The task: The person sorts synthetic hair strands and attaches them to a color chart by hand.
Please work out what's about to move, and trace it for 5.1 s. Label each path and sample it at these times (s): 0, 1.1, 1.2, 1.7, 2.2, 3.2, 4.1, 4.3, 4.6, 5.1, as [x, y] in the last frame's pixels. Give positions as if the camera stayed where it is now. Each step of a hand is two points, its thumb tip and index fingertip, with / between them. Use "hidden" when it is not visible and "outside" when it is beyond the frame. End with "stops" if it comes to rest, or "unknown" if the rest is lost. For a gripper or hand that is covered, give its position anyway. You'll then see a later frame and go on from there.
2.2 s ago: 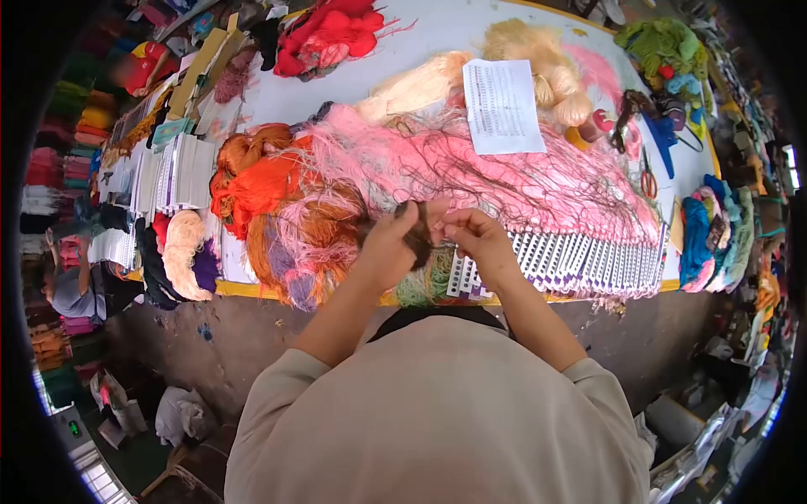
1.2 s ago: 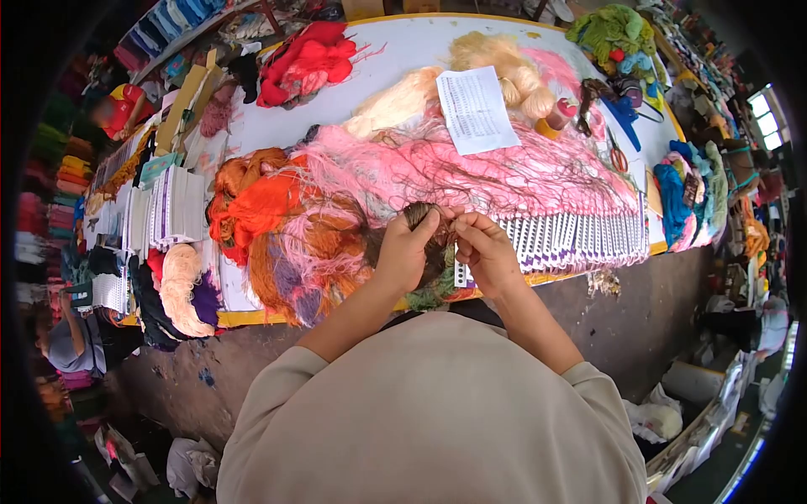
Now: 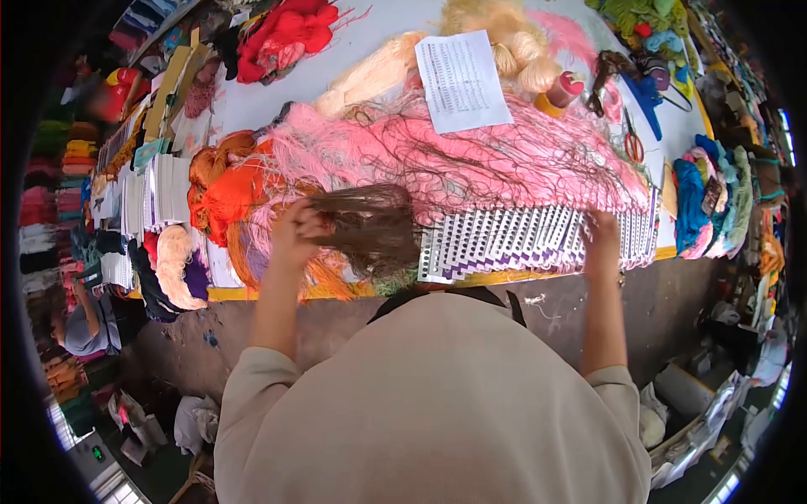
brown strand bundle: [368, 224] [384, 224] [384, 223] [388, 218] [349, 215] [396, 208] [391, 206] [394, 202] [398, 200] [410, 198]
left hand: [298, 198]/[302, 207] [455, 217]/[457, 220] [456, 218]/[458, 220] [450, 213]/[459, 213] [313, 185]/[321, 191] [406, 175]/[443, 171] [419, 193]/[432, 199] [424, 190]/[432, 197] [429, 189]/[438, 192] [439, 188]/[446, 189]
right hand: [603, 217]/[598, 215] [460, 213]/[462, 212] [461, 213]/[463, 214] [461, 220]/[458, 217] [459, 231]/[457, 218] [433, 199]/[432, 201] [444, 209]/[444, 209] [451, 204]/[448, 207] [458, 198]/[452, 201] [466, 198]/[463, 198]

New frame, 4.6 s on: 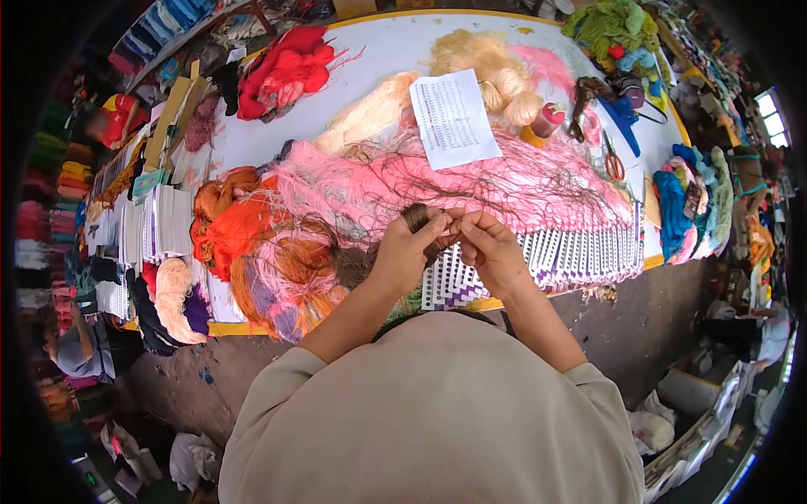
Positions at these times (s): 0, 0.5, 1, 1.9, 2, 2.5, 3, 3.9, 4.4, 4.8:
brown strand bundle: [414, 228] [423, 226] [352, 254] [394, 251] [393, 250] [395, 248] [401, 249] [418, 241] stops
left hand: [441, 217]/[448, 219] [449, 216]/[454, 217] [271, 241]/[268, 240] [462, 244]/[460, 247] [463, 244]/[462, 247] [453, 247]/[458, 244] [395, 228]/[394, 233] [415, 212]/[447, 208] [438, 224]/[457, 218] [419, 214]/[430, 215]
right hand: [466, 224]/[460, 227] [472, 224]/[469, 225] [625, 234]/[625, 237] [469, 242]/[470, 241] [469, 242]/[470, 241] [469, 247]/[468, 243] [466, 255]/[468, 244] [436, 237]/[437, 237] [457, 239]/[458, 242] [502, 216]/[498, 218]

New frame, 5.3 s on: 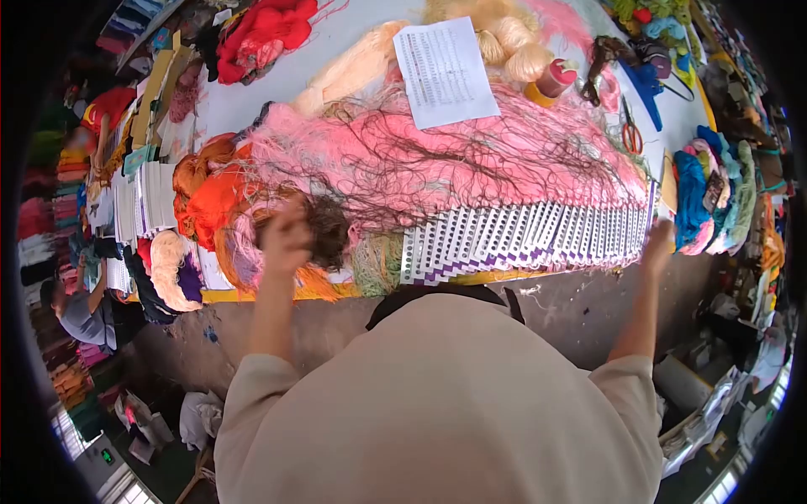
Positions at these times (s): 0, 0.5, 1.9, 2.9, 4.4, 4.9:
brown strand bundle: [322, 229] [367, 220] [337, 206] [465, 234] [350, 214] [327, 216]
left hand: [288, 208]/[301, 202] [453, 214]/[452, 219] [292, 174]/[301, 183] [468, 198]/[507, 194] [304, 191]/[313, 181] [267, 202]/[269, 211]
right hand: [655, 223]/[647, 222] [467, 212]/[467, 209] [462, 225]/[463, 212] [507, 219]/[503, 220] [666, 193]/[663, 191] [661, 201]/[660, 200]

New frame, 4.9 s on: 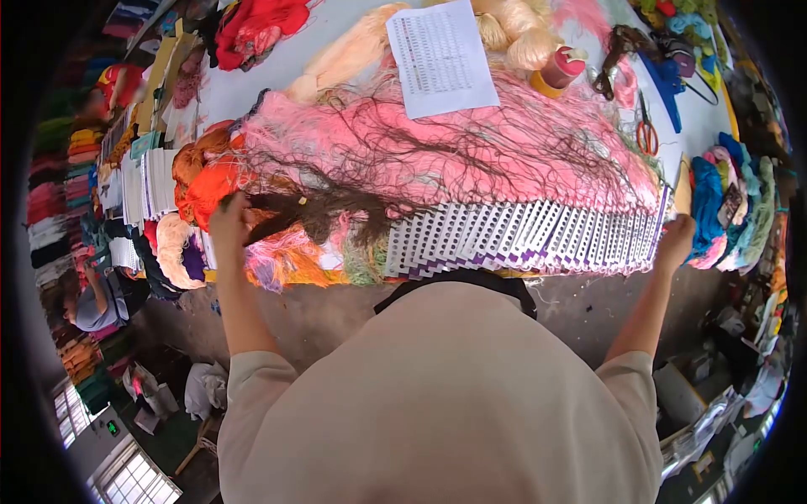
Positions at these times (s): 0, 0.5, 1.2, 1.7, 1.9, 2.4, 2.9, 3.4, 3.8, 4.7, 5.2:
brown strand bundle: [309, 210] [349, 205] [354, 206] [359, 204] [366, 206] [369, 203] [369, 204] [327, 195] [371, 216] [346, 193] [379, 191]
left hand: [250, 198]/[254, 206] [405, 211]/[408, 214] [409, 225]/[412, 231] [435, 206]/[436, 212] [453, 215]/[443, 222] [458, 209]/[453, 214] [458, 219]/[460, 221] [287, 145]/[302, 148] [435, 177]/[461, 177] [251, 184]/[252, 186] [465, 187]/[470, 196]
right hand: [669, 215]/[668, 213] [510, 216]/[514, 216] [512, 223]/[514, 226] [482, 210]/[483, 209] [467, 208]/[470, 207] [465, 206]/[467, 206] [457, 212]/[459, 206] [458, 221]/[463, 209] [445, 200]/[445, 194] [664, 233]/[665, 237] [512, 213]/[511, 215]

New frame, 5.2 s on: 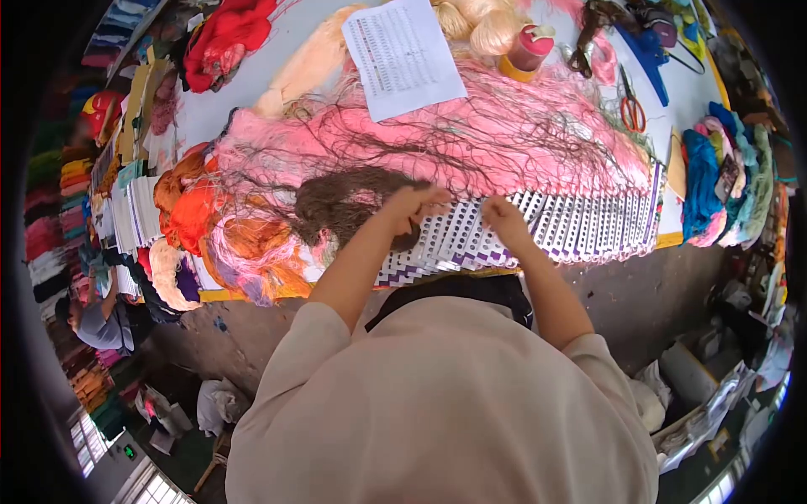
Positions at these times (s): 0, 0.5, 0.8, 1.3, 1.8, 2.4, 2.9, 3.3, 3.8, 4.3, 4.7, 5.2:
brown strand bundle: [347, 202] [342, 192] [356, 195] [352, 196] [353, 208] [319, 209] [341, 217] [349, 214] [354, 213] [359, 209] [358, 211] [303, 199]
left hand: [435, 187]/[441, 195] [407, 197]/[411, 207] [438, 209]/[438, 219] [423, 204]/[421, 214] [440, 220]/[434, 216] [300, 173]/[318, 181] [404, 183]/[441, 178] [417, 183]/[452, 179] [426, 183]/[455, 179] [436, 187]/[458, 182] [436, 182]/[454, 178] [209, 200]/[211, 201]
right hand: [489, 209]/[487, 211] [460, 208]/[461, 206] [453, 208]/[454, 205] [453, 212]/[454, 211] [444, 221]/[448, 215] [440, 199]/[446, 182] [420, 209]/[421, 202] [446, 200]/[441, 202] [452, 197]/[447, 197] [453, 200]/[452, 200] [459, 201]/[458, 203] [688, 253]/[687, 251]

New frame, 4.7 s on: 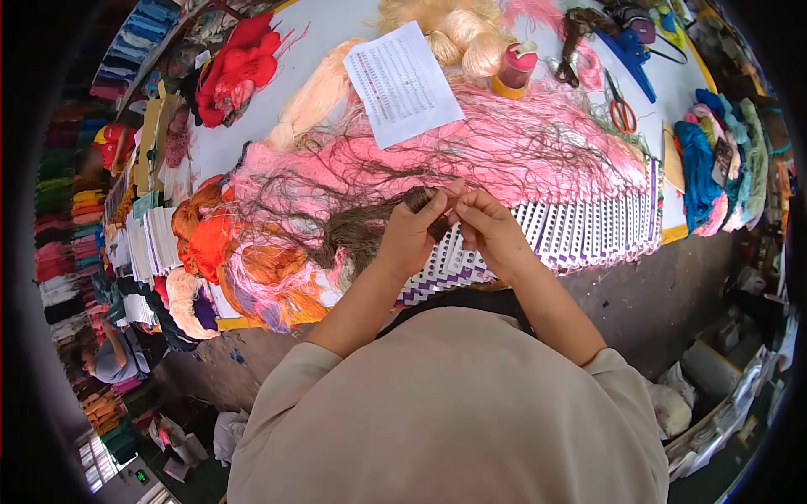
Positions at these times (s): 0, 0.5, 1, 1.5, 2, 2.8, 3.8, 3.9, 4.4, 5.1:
brown strand bundle: [371, 224] [318, 224] [367, 219] [375, 216] [373, 219] [364, 223] [365, 225] [369, 227] [332, 224] [388, 221]
left hand: [439, 193]/[456, 189] [228, 225]/[230, 226] [449, 222]/[449, 228] [461, 222]/[458, 223] [460, 230]/[455, 227] [443, 223]/[440, 226] [471, 230]/[458, 244] [478, 234]/[464, 245] [276, 166]/[282, 170] [443, 214]/[450, 209]
right hand: [461, 209]/[461, 210] [692, 240]/[690, 238] [475, 218]/[475, 216] [465, 224]/[465, 220] [470, 219]/[470, 217] [471, 238]/[470, 229] [465, 240]/[461, 235] [464, 241]/[461, 233] [458, 244]/[462, 227] unknown

